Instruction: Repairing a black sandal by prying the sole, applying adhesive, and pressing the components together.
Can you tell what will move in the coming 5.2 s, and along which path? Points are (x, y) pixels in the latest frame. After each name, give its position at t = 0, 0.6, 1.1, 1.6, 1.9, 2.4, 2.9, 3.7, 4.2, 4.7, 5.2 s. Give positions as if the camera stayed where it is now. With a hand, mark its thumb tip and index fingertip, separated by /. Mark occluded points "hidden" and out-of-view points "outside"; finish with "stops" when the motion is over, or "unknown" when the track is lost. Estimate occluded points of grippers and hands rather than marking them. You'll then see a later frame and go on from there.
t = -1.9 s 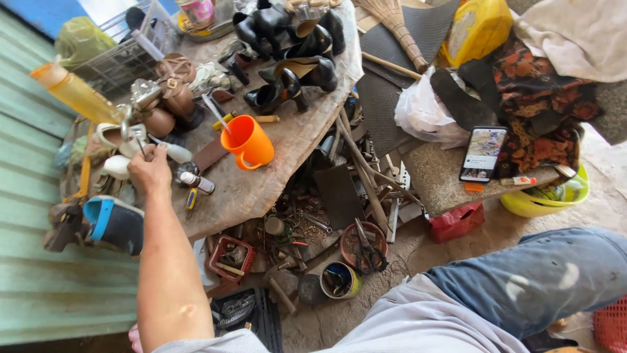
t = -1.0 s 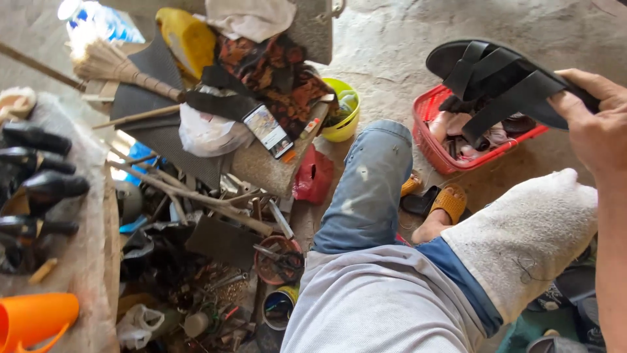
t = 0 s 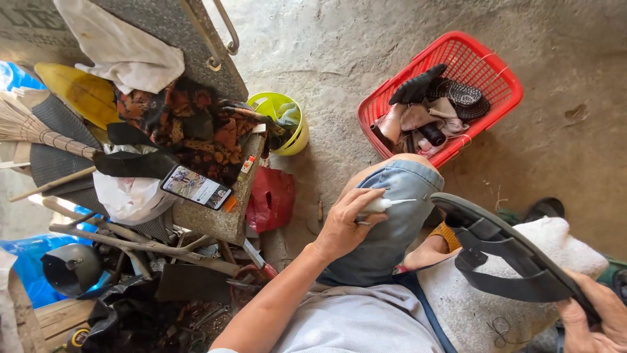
black strap sandal: (509, 250) (497, 265) (497, 258) (469, 253) (482, 253) (483, 251) (479, 242) (467, 239) (469, 242) (466, 244) (464, 244)
white glue bottle with nozzle: (377, 205) (393, 196) (428, 218) (413, 240) (406, 243) (425, 241) (441, 242) (460, 243) (472, 251) (486, 257) (491, 261)
thin metal prying tool with wooden handle: (361, 223) (378, 229) (396, 237) (388, 251) (384, 259) (393, 264) (407, 260) (428, 259) (439, 269) (454, 275) (460, 283)
left hand: (385, 218)/(384, 191) (397, 212)/(397, 179) (427, 238)/(434, 203) (410, 253)/(425, 233) (405, 258)/(416, 233) (418, 256)/(435, 224) (432, 258)/(447, 226) (452, 258)/(468, 225) (461, 266)/(478, 234) (478, 271)/(495, 245) (482, 276)/(500, 250)
right hand: (558, 298)/(561, 275) (545, 300)/(548, 275) (536, 293)/(538, 266) (515, 292)/(519, 266) (512, 290)/(525, 265) (508, 277)/(520, 275) (501, 273)/(509, 274) (488, 274)/(496, 272) (489, 280)/(494, 276) (484, 283)/(490, 279) (481, 284)/(488, 283)

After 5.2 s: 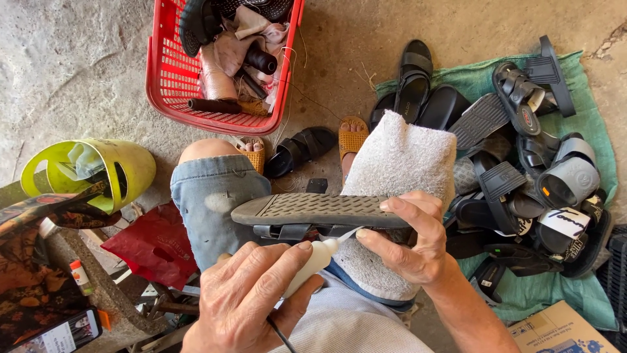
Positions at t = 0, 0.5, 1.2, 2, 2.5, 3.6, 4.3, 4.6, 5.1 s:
black strap sandal: (321, 212) (322, 211) (322, 211) (323, 211) (322, 212) (325, 210) (359, 201) (349, 191) (363, 204)
white glue bottle with nozzle: (312, 261) (308, 260) (315, 259) (307, 257) (283, 264) (272, 257) (210, 268) (155, 277) (199, 207)
thin metal prying tool with wooden handle: (280, 334) (275, 333) (282, 333) (276, 332) (243, 336) (234, 333) (170, 305) hidden hidden
left hand: (318, 278)/(308, 247) (314, 276)/(301, 249) (321, 276)/(310, 248) (312, 273)/(303, 246) (292, 279)/(277, 251) (277, 273)/(261, 245) (211, 289)/(195, 248) (161, 288)/(144, 266) (200, 211)/(190, 205)
right hand: (363, 232)/(359, 239) (360, 228)/(357, 234) (361, 228)/(357, 235) (363, 230)/(359, 236) (366, 229)/(360, 235) (373, 224)/(363, 232) (406, 201)/(399, 207) (394, 197)/(392, 197) (406, 218)/(405, 211)

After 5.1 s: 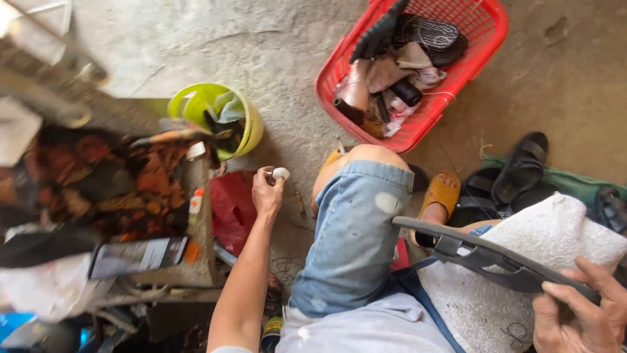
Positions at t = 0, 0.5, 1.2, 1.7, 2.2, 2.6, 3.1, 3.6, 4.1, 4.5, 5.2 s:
black strap sandal: (495, 257) (493, 257) (490, 256) (524, 268) (508, 257) (517, 260) (516, 262) (518, 264) (518, 265) (529, 276) (539, 283)
white glue bottle with nozzle: (280, 176) (285, 162) hidden hidden hidden hidden hidden hidden hidden hidden hidden
thin metal prying tool with wooden handle: hidden hidden hidden outside hidden hidden hidden (454, 324) (500, 317) (505, 311) (477, 314)
left hand: (280, 179)/(272, 169) (287, 163)/(279, 154) (387, 242)/(399, 218) (496, 304)/(504, 294) (497, 289)/(494, 290) (503, 287)/(498, 297) (499, 284)/(492, 306) (485, 289)/(486, 283) (501, 270)/(512, 260) (506, 276)/(530, 265) (497, 292)/(523, 264)

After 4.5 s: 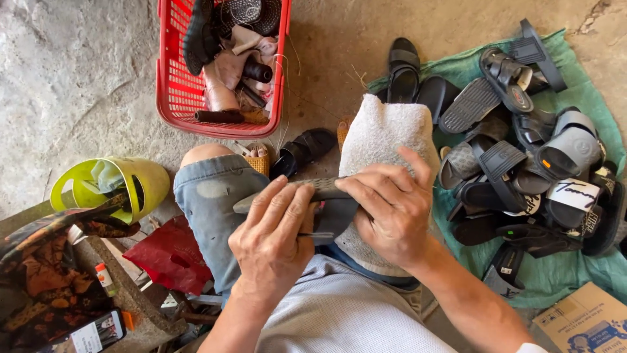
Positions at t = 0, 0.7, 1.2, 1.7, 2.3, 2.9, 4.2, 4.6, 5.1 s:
black strap sandal: (325, 196) (333, 197) (335, 195) (334, 194) (325, 203) (307, 207) (361, 175) (363, 178) (367, 175)
thin metal prying tool with wooden handle: (313, 235) (281, 251) (312, 244) (284, 243) (241, 248) (271, 237) (301, 246) (291, 229) (295, 224)
left hand: (308, 206)/(308, 187) (306, 223)/(294, 190) (314, 208)/(315, 186) (304, 218)/(295, 184) (265, 228)/(264, 203) (267, 238)/(265, 203) (308, 252)/(314, 215) (301, 227)/(306, 204) (314, 229)/(303, 193)
right hand: (353, 194)/(336, 186) (354, 203)/(353, 180) (357, 206)/(355, 181) (361, 202)/(357, 180) (382, 200)/(370, 176) (349, 197)/(321, 181) (413, 175)/(412, 134) (395, 191)/(403, 151) (396, 197)/(412, 158)

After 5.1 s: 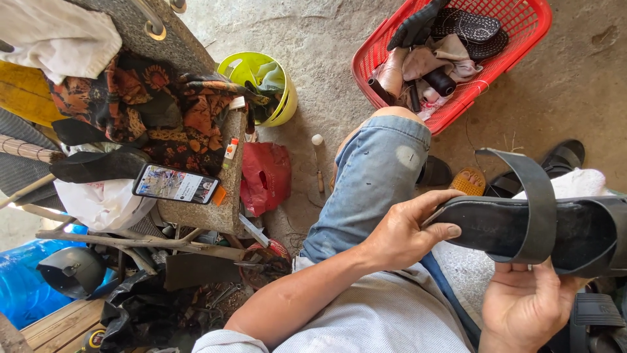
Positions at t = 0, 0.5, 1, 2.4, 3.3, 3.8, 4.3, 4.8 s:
black strap sandal: (539, 227) (531, 232) (501, 236) (494, 246) (466, 222) (471, 225) (482, 223) (494, 224)
thin metal prying tool with wooden handle: (432, 217) (421, 209) (401, 190) hidden hidden hidden (398, 240) (441, 250)
left hand: (452, 234)/(462, 198) (444, 214)/(452, 203) (415, 199)/(433, 184) (486, 258)/(482, 203) (428, 234)/(417, 256) (443, 222)/(443, 245) (420, 209)/(434, 202) (443, 219)/(462, 211)
right hand: (539, 261)/(582, 242) (526, 264)/(561, 245) (458, 304)/(456, 277) (495, 255)/(515, 248) (479, 245)/(486, 232) (475, 244)/(478, 236) (481, 234)/(479, 231) (502, 234)/(496, 233)

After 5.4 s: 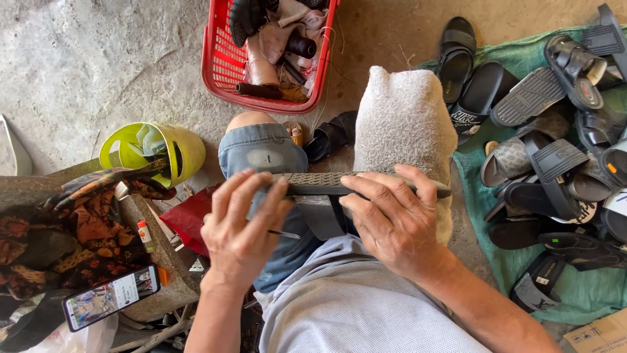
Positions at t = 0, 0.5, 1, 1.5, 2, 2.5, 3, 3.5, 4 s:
black strap sandal: (335, 186) (354, 204) (361, 204) (359, 209) (360, 207) (363, 208) (366, 211) (370, 215) (373, 215)
thin metal prying tool with wooden handle: (284, 233) (278, 255) (288, 264) (291, 268) (294, 273) (310, 280) (306, 288) (308, 303) (314, 306)
left hand: (282, 198)/(285, 182) (307, 237)/(301, 209) (320, 248)/(316, 215) (322, 249)/(319, 218) (317, 246)/(319, 228) (315, 248)/(333, 237) (311, 258)/(333, 249) (323, 271)/(338, 259) (331, 272)/(341, 261)
right hand: (348, 197)/(344, 200) (362, 235)/(362, 216) (368, 221)/(359, 214) (372, 223)/(358, 214) (370, 225)/(355, 213) (374, 229)/(358, 217) (380, 252)/(381, 245) (378, 271)/(384, 254) (374, 258)/(365, 243)

